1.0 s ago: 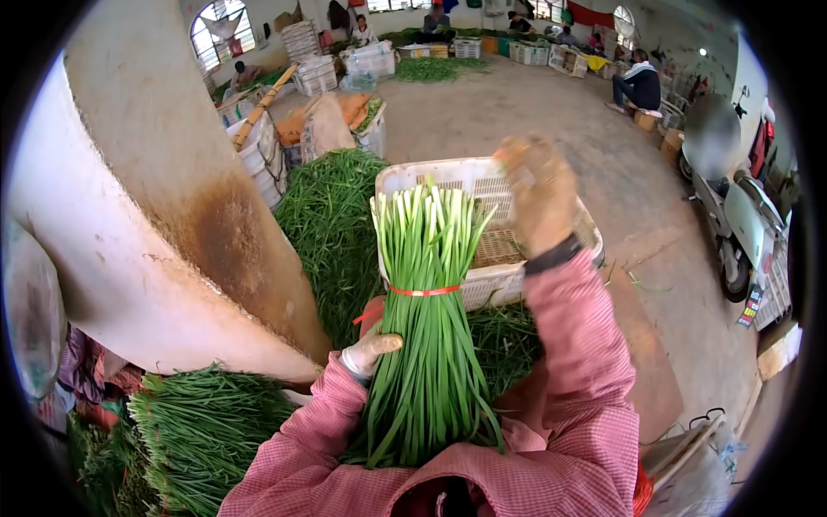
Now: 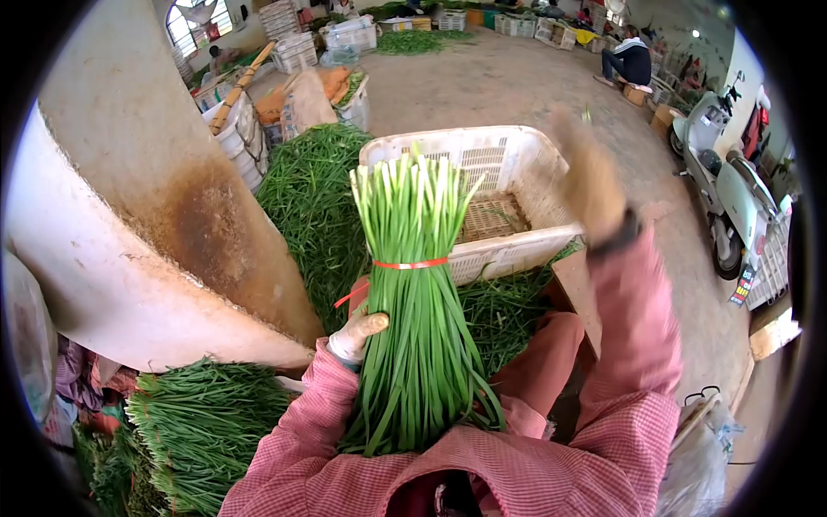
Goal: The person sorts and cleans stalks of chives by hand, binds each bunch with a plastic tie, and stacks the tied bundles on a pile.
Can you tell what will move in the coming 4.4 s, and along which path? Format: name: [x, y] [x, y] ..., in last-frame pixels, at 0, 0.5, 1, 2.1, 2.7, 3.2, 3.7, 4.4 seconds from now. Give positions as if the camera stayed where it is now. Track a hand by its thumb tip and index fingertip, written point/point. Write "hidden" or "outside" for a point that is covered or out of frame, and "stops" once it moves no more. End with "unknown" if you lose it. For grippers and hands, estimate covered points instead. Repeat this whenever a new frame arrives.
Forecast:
chive bundle with red tie: [412, 304] [402, 308] [328, 274] [161, 455] [192, 476] stops
left hand: [384, 321]/[405, 288] [384, 323]/[393, 296] [278, 250]/[296, 231] [168, 471]/[151, 453] [252, 473]/[229, 486] [257, 480]/[260, 479] [223, 491]/[223, 491] [248, 425]/[252, 431]
right hand: [538, 168]/[550, 124] [445, 307]/[450, 307] [557, 305]/[559, 290] [390, 310]/[380, 302] [406, 304]/[406, 297] [432, 315]/[429, 306] [423, 315]/[421, 308] [442, 320]/[441, 322]

